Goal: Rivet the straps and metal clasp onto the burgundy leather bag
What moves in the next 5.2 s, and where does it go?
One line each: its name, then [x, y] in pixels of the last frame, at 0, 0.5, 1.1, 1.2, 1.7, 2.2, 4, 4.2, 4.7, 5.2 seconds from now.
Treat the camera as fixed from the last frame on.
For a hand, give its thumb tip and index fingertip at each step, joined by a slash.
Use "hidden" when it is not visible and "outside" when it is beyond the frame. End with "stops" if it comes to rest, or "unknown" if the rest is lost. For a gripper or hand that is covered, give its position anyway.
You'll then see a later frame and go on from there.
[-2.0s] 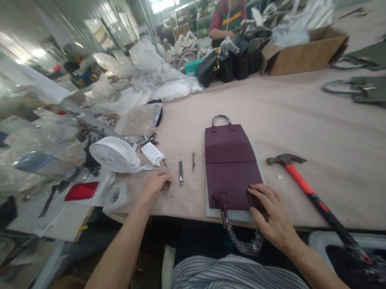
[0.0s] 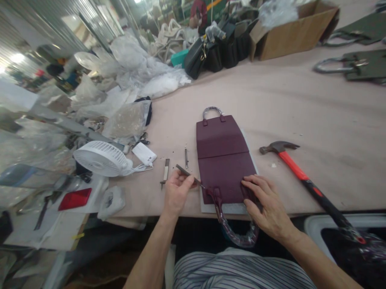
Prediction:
red and black claw hammer: [303, 178] [303, 178] [303, 178] [303, 178] [303, 178] [303, 178] hidden [344, 235] [303, 183] [306, 184]
flat dark metal chisel punch: [189, 176] [207, 185] [213, 187] [214, 187] [217, 188] [220, 190] [227, 189] [228, 187] [228, 191] [220, 188]
left hand: [194, 175]/[190, 174] [212, 191]/[211, 184] [221, 191]/[221, 187] [222, 192]/[221, 187] [222, 193]/[223, 189] [223, 194]/[225, 191] [227, 192]/[231, 189] [228, 192]/[232, 188] [230, 194]/[232, 190] [225, 191]/[228, 189]

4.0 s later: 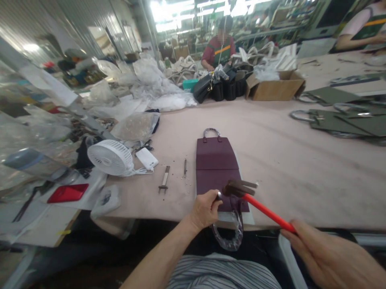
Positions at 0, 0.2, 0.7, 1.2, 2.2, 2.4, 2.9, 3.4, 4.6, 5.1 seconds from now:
red and black claw hammer: hidden [294, 229] [276, 200] [279, 201] [279, 201] [279, 201] [279, 201] [279, 201] [307, 201] [299, 204]
flat dark metal chisel punch: [218, 196] [220, 194] [220, 197] [214, 194] [216, 195] [217, 196] [220, 197] [223, 196] [226, 195] [225, 197]

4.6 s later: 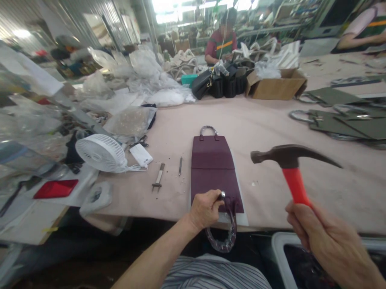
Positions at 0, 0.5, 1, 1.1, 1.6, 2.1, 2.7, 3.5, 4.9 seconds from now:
red and black claw hammer: [303, 205] [295, 207] [288, 209] [280, 206] [273, 200] [273, 200] [273, 200] [273, 200] [316, 222]
flat dark metal chisel punch: [221, 196] [220, 199] [221, 196] [222, 197] [200, 179] [172, 162] [170, 165] [168, 169] [168, 169]
thin round metal hole punch: [180, 166] [180, 166] [180, 166] [180, 166] [180, 166] [180, 166] [184, 161] [212, 190] [217, 194]
left hand: [220, 201]/[222, 199] [220, 201]/[223, 199] [220, 200]/[222, 200] [220, 200]/[222, 200] [204, 180]/[205, 181] [175, 168]/[174, 169] [187, 165]/[188, 168] [213, 194]/[217, 195] [217, 199]/[221, 200]

